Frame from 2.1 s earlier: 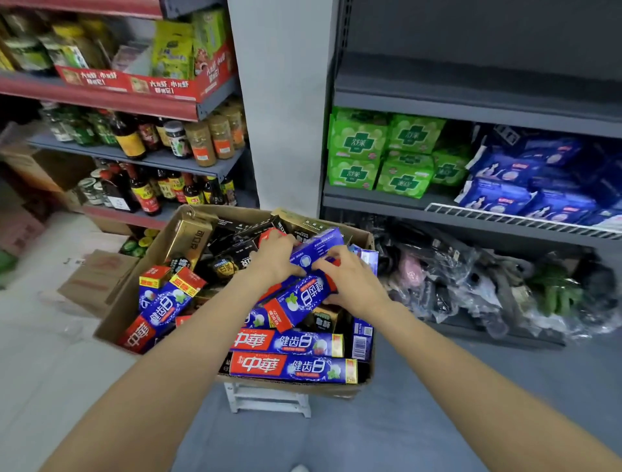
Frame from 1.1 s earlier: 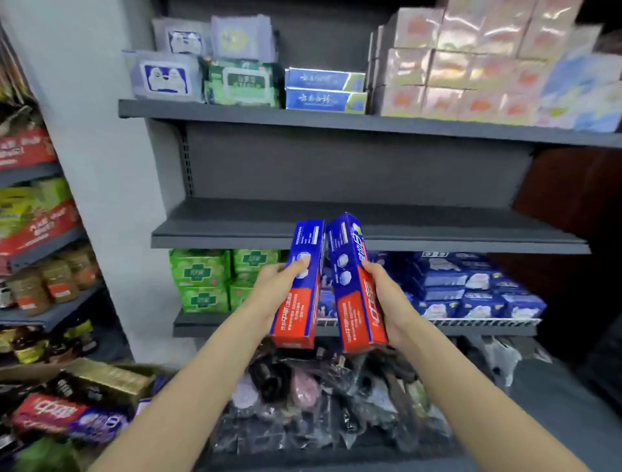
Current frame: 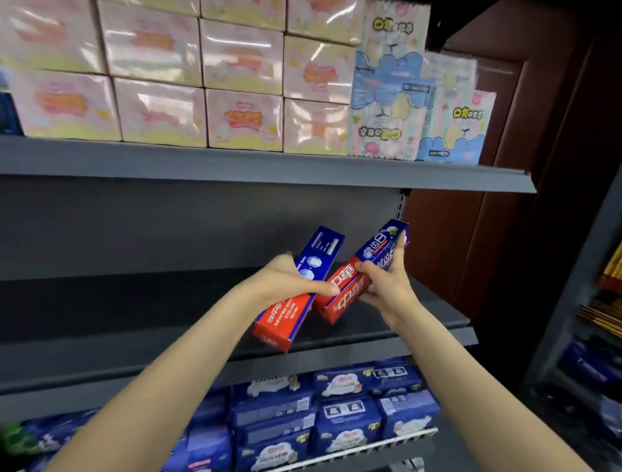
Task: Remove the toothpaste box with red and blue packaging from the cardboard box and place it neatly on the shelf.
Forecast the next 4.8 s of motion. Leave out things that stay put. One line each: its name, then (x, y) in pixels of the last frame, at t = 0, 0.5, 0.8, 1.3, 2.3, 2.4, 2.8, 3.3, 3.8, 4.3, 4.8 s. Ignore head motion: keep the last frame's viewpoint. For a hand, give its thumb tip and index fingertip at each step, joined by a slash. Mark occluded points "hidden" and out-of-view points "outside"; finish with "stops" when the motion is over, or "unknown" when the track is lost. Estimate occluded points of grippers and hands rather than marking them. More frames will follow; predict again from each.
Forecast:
red and blue toothpaste box: (299, 289) (340, 248) (342, 245) (337, 246) (372, 247) (377, 243) (366, 255) (367, 263) stops
red and blue toothpaste box: (362, 271) (414, 234) (415, 236) (391, 242) (433, 230) (433, 230) (433, 230) (433, 230) (433, 230) (433, 230) hidden
left hand: (340, 290)/(308, 273) (346, 266)/(331, 223) (347, 263)/(338, 220) (334, 263)/(334, 223) (351, 252)/(352, 222) (347, 256)/(337, 224) (350, 267)/(328, 253) (349, 261)/(335, 240) (347, 262)/(338, 245) (286, 269)/(288, 264) outside
right hand: (354, 264)/(399, 232) (359, 241)/(371, 218) (370, 256)/(360, 241) (364, 255)/(361, 239) (399, 240)/(393, 241) (402, 242)/(394, 240) (389, 256)/(386, 240) (386, 265)/(385, 246) (385, 267)/(381, 247) (301, 277)/(291, 272) outside

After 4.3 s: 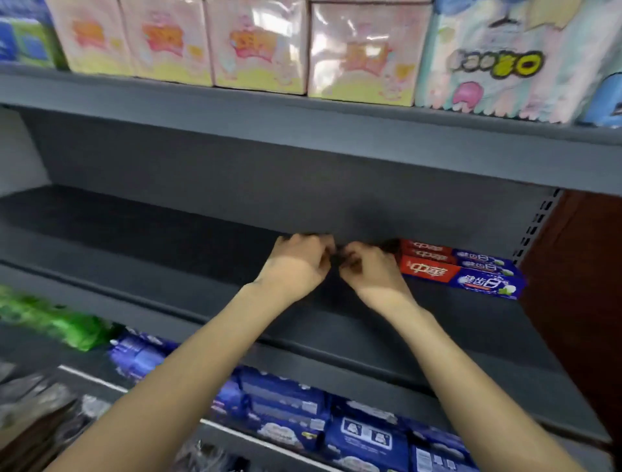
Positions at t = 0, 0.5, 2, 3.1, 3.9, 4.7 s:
red and blue toothpaste box with yellow end: hidden hidden outside outside (305, 255) (392, 220)
red and blue toothpaste box with yellow end: hidden hidden outside outside (386, 274) (459, 240)
left hand: (325, 254)/(333, 248) outside outside outside (289, 257)/(288, 245) (392, 235)/(382, 214)
right hand: (343, 269)/(335, 259) outside outside outside (360, 257)/(374, 251) (459, 239)/(454, 213)

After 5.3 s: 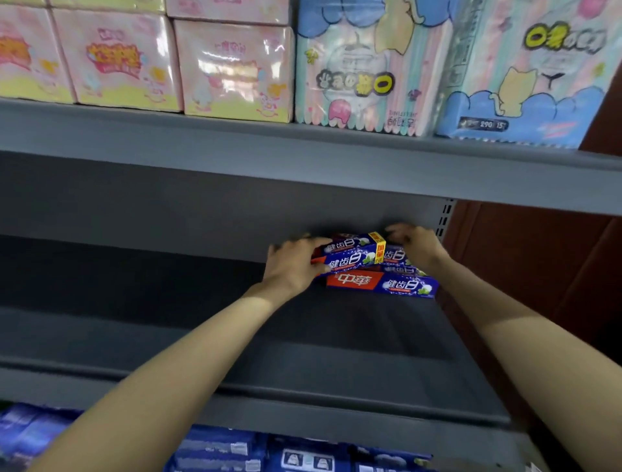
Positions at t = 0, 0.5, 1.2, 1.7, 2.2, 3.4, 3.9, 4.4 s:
red and blue toothpaste box with yellow end: (335, 257) (376, 256) stops
red and blue toothpaste box with yellow end: (391, 255) (383, 249) (373, 240) (373, 240) (373, 240) hidden hidden hidden
left hand: (331, 262)/(330, 231) (370, 260)/(370, 234) (345, 252)/(334, 232) (310, 237)/(312, 221) outside outside unknown
right hand: (406, 242)/(387, 231) (382, 263)/(385, 250) (374, 263)/(378, 234) (341, 252)/(338, 239) (10, 331)/(0, 327) outside unknown

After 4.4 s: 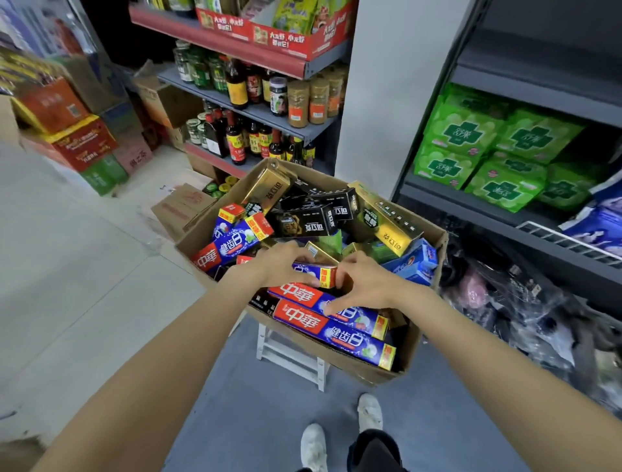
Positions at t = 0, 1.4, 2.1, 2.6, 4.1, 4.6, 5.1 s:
red and blue toothpaste box with yellow end: (294, 270) outside outside outside outside outside outside
red and blue toothpaste box with yellow end: (327, 307) outside outside outside outside outside outside
left hand: (319, 283)/(314, 261) outside outside outside outside outside outside
right hand: (325, 309)/(337, 286) outside outside outside outside outside outside

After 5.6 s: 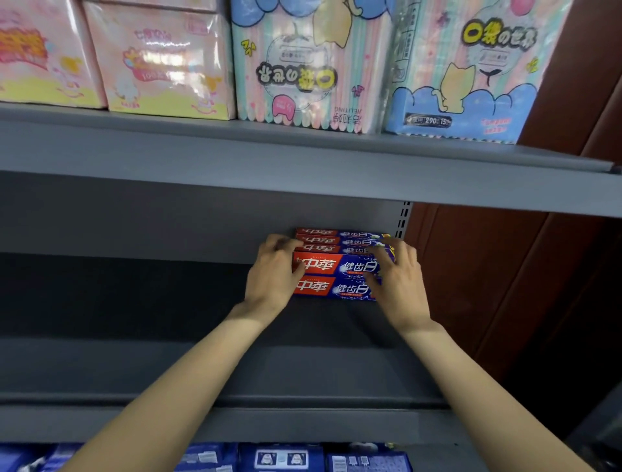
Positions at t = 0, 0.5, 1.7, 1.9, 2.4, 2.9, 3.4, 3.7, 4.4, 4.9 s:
left hand: (305, 262)/(300, 237) (187, 292)/(189, 283) unknown
right hand: (368, 280)/(373, 252) (207, 292)/(204, 287) unknown

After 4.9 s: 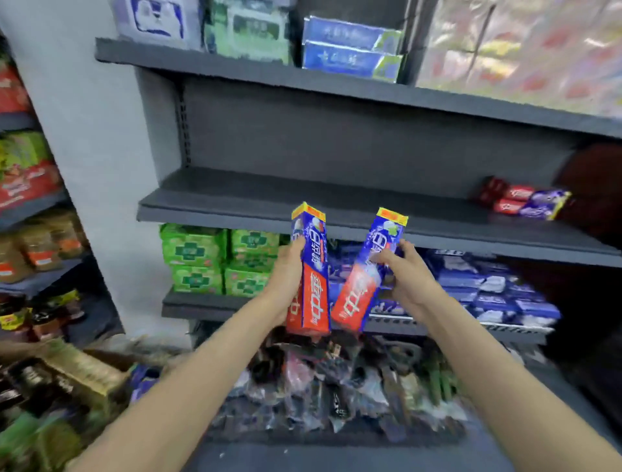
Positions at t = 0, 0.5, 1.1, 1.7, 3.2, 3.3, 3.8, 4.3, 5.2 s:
red and blue toothpaste box with yellow end: (369, 270) (494, 217) (551, 191) (532, 213) (552, 210) (552, 210) (552, 210) (552, 210) hidden
red and blue toothpaste box with yellow end: (309, 270) (464, 213) (519, 196) (547, 192) (555, 191) (552, 191) (553, 196) (576, 194) hidden
left hand: (305, 238)/(318, 258) (484, 194)/(468, 213) (532, 181)/(511, 187) (556, 185)/(533, 185) (536, 194)/(542, 178) (537, 194)/(541, 179) (539, 192)/(539, 181) (542, 193)/(533, 191) (141, 419)/(131, 420)
right hand: (370, 259)/(377, 248) (509, 198)/(537, 188) (564, 175)/(575, 171) (553, 215)/(554, 203) (561, 198)/(564, 192) (559, 202)/(568, 188) (561, 202)/(562, 186) (542, 202)/(530, 199) (184, 400)/(175, 401)

